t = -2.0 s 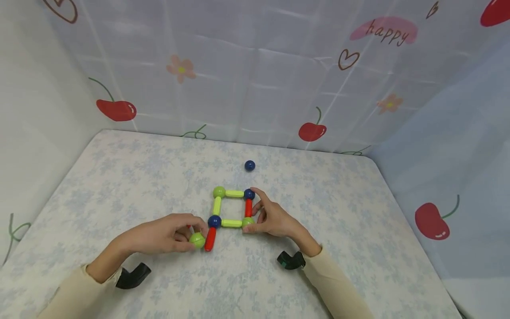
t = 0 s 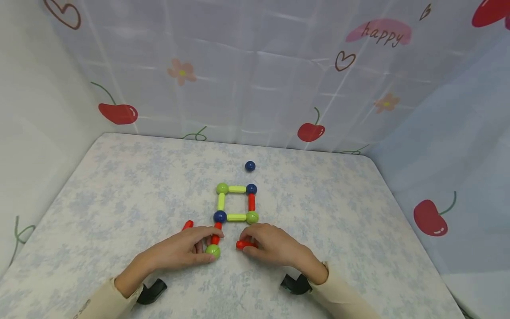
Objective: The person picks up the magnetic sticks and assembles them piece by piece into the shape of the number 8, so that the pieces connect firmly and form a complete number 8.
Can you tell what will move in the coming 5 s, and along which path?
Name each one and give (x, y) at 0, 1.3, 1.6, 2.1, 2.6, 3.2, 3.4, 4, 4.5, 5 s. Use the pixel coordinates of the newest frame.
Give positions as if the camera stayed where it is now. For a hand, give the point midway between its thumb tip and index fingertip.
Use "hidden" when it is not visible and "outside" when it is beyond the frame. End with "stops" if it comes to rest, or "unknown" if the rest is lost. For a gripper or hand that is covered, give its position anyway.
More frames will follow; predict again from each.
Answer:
red magnetic stick: (246, 245) (229, 255) stops
blue magnetic ball: (250, 166) (250, 166) (250, 166) (251, 168) (268, 185) (261, 233) (257, 241) (248, 254) stops
left hand: (222, 249) (224, 259) (224, 260) (224, 258) (224, 258) (224, 257) (224, 255) (224, 255) (222, 247) (194, 230)
right hand: (245, 247) (246, 208) (254, 176) (253, 170) (263, 188) (257, 235) (251, 244) (244, 256) (245, 254) (252, 231)

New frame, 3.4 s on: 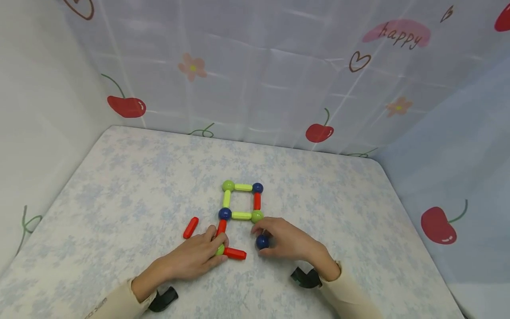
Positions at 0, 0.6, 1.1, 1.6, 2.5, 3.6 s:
blue magnetic ball: (262, 242) (253, 255) stops
red magnetic stick: (190, 228) (190, 228) (190, 228) (192, 226) (217, 227) (255, 239)
left hand: (229, 255) (229, 255) (227, 247) (200, 228) (225, 231) (264, 248)
right hand: (257, 244) (249, 256) (250, 255) (257, 232) (257, 208) (257, 208)

